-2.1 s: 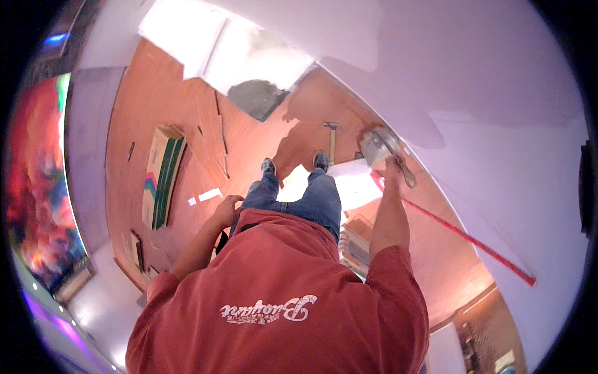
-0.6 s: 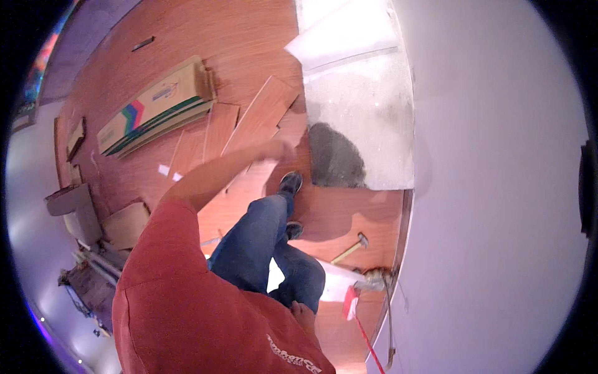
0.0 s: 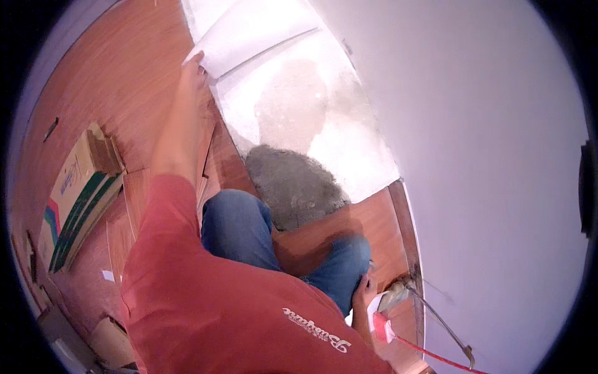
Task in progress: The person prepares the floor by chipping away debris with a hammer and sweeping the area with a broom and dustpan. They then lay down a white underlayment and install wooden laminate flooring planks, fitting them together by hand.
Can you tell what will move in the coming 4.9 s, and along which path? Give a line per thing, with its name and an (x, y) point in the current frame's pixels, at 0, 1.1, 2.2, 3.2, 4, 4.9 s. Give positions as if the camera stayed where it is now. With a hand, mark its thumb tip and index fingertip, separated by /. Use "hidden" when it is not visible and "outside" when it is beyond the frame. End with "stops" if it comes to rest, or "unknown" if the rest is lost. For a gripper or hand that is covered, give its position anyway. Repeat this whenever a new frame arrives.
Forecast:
white foam underlayment sheet: (252, 28) (295, 66) (320, 128) (323, 137) stops
wooden laminate plank: (206, 131) (206, 131) (206, 131) (206, 131) (188, 183) (223, 153)
left hand: (202, 50)/(208, 53) (266, 99)/(269, 87) (283, 170)/(299, 161) (216, 227)/(214, 217) (189, 190)/(171, 176) (175, 162)/(176, 163)
right hand: (366, 275)/(364, 276) (361, 246)/(362, 252) (365, 252)/(364, 255) (358, 208)/(364, 197) (347, 219)/(352, 208) (348, 233)/(353, 227)

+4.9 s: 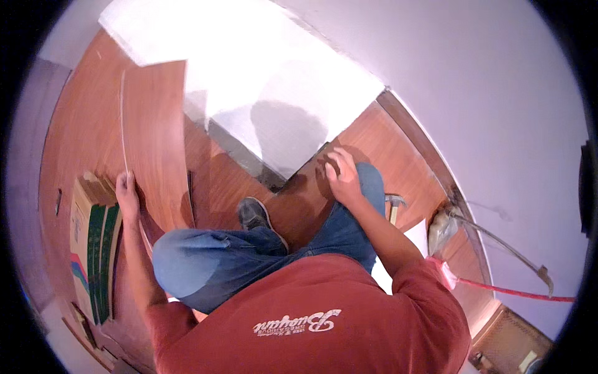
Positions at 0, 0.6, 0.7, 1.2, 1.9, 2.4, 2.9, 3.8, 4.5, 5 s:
wooden laminate plank: (157, 140) (305, 119) (310, 119) (312, 117) (299, 130) (302, 125) (295, 126) (312, 115) (307, 123) (305, 122)
left hand: (132, 173)/(135, 174) (280, 100)/(278, 94) (286, 101)/(283, 94) (286, 101)/(283, 96) (235, 158)/(231, 164) (238, 164)/(230, 170) (239, 167)/(238, 170) (246, 151)/(244, 148) (239, 162)/(243, 162) (239, 159)/(244, 169)
right hand: (332, 164)/(333, 154) (345, 144)/(346, 139) (344, 145)/(345, 141) (340, 144)/(341, 141) (338, 83)/(346, 70) (335, 85)/(344, 72) (332, 84)/(340, 70) (361, 97)/(359, 101) (347, 99)/(362, 108) (350, 100)/(365, 109)

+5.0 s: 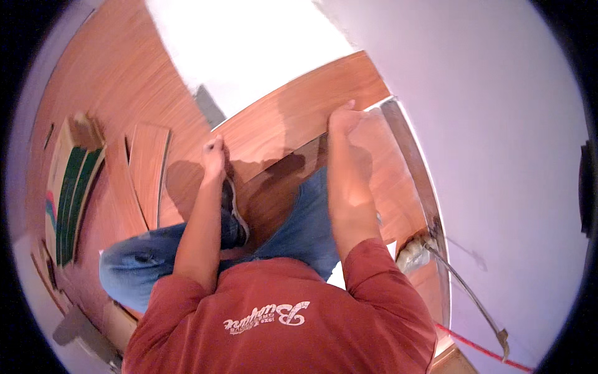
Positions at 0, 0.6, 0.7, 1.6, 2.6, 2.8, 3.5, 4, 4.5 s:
wooden laminate plank: (299, 112) (303, 108) (306, 106) (331, 109) (298, 117) (297, 116) (305, 116) (300, 108) (308, 112)
wooden laminate plank: (149, 170) (149, 170) (149, 170) (149, 170) (141, 172) (144, 173) (160, 170) (233, 59) (287, 63)
left hand: (221, 134)/(224, 145) (195, 104)/(201, 108) (188, 92)/(194, 95) (136, 202)/(123, 206) (154, 184)/(128, 179) (160, 188)/(131, 181) (145, 195)/(143, 198) (198, 37)/(189, 46) (277, 35)/(258, 43)
right hand: (352, 101)/(367, 114) (350, 96)/(354, 112) (353, 96)/(356, 112) (372, 131)/(399, 137) (320, 116)/(343, 98) (314, 91)/(332, 73) (315, 93)/(333, 83) (303, 91)/(321, 77) (304, 95)/(322, 79)

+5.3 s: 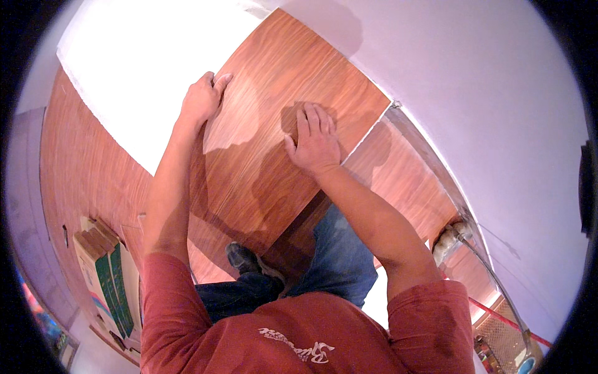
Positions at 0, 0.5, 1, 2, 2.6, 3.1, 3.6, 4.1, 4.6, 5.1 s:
wooden laminate plank: (304, 159) (304, 159) (303, 158) (303, 160) (304, 161) (303, 159) (300, 160) (299, 154) (293, 174) (297, 174)
wooden laminate plank: (254, 108) (254, 107) (253, 105) (252, 109) (257, 109) (255, 109) (254, 108) (252, 105) (255, 127) (255, 128)
left hand: (230, 74)/(214, 87) (230, 74)/(214, 86) (229, 73)/(212, 85) (230, 76)/(211, 86) (241, 91)/(219, 75) (241, 90)/(217, 70) (242, 91)/(218, 71) (240, 92)/(218, 73) (239, 106)/(218, 87) (227, 105)/(211, 97)
right hand: (288, 137)/(301, 110) (288, 138)/(302, 109) (287, 138)/(301, 108) (287, 137)/(300, 108) (288, 137)/(303, 109) (288, 136)/(303, 110) (289, 136)/(302, 111) (291, 133)/(302, 109) (298, 126)/(307, 104) (297, 126)/(305, 103)

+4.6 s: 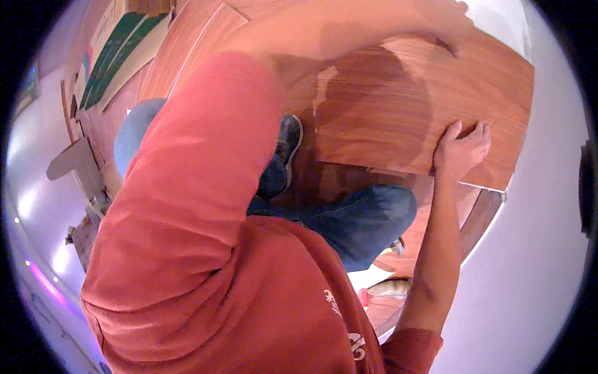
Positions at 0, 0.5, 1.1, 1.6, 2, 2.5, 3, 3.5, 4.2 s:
wooden laminate plank: (416, 138) (418, 143) (417, 138) (418, 136) (417, 130) (436, 136) (442, 143) (463, 123) (447, 125)
wooden laminate plank: (420, 70) (418, 70) (422, 66) (424, 65) (430, 59) (448, 65) (433, 42) (409, 191) (409, 208)
left hand: (456, 57)/(455, 25) (455, 47)/(444, 21) (457, 48)/(454, 19) (457, 48)/(452, 20) (458, 47)/(464, 12) (450, 40)/(454, 12) outside (423, 110)/(413, 67) (431, 89)/(409, 77)
right hand: (459, 122)/(482, 122) (460, 121)/(483, 120) (460, 122)/(483, 122) (459, 121)/(482, 122) (458, 122)/(479, 122) (450, 120)/(476, 121) (467, 124)/(482, 125) (412, 222)/(414, 209) (415, 240)/(420, 229)

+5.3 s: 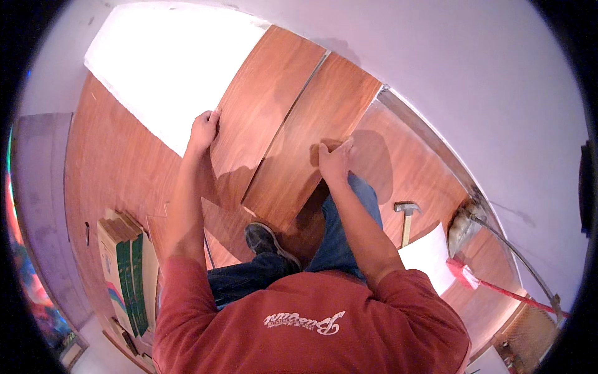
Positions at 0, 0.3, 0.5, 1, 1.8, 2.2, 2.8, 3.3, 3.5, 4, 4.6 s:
wooden laminate plank: (260, 108) (261, 106) (260, 104) (262, 104) (265, 122) (264, 122) (270, 110) (274, 104) stops
left hand: (219, 109)/(217, 125) (225, 100)/(220, 115) (224, 100)/(220, 114) (228, 101)/(220, 109) (252, 97)/(232, 85) (250, 99)/(233, 88) (251, 93)/(240, 85) (265, 82)/(243, 73) (263, 84)/(241, 72) (263, 86)/(243, 76) (242, 86)/(233, 79)
right hand: (326, 146)/(352, 136) (299, 114)/(322, 92) (296, 111)/(313, 91) (297, 110)/(314, 91) (309, 99)/(325, 79) (306, 100)/(322, 81) (300, 111)/(315, 91) (298, 114)/(313, 95) (297, 114)/(313, 95) (297, 115)/(311, 96) (327, 139)/(345, 138)

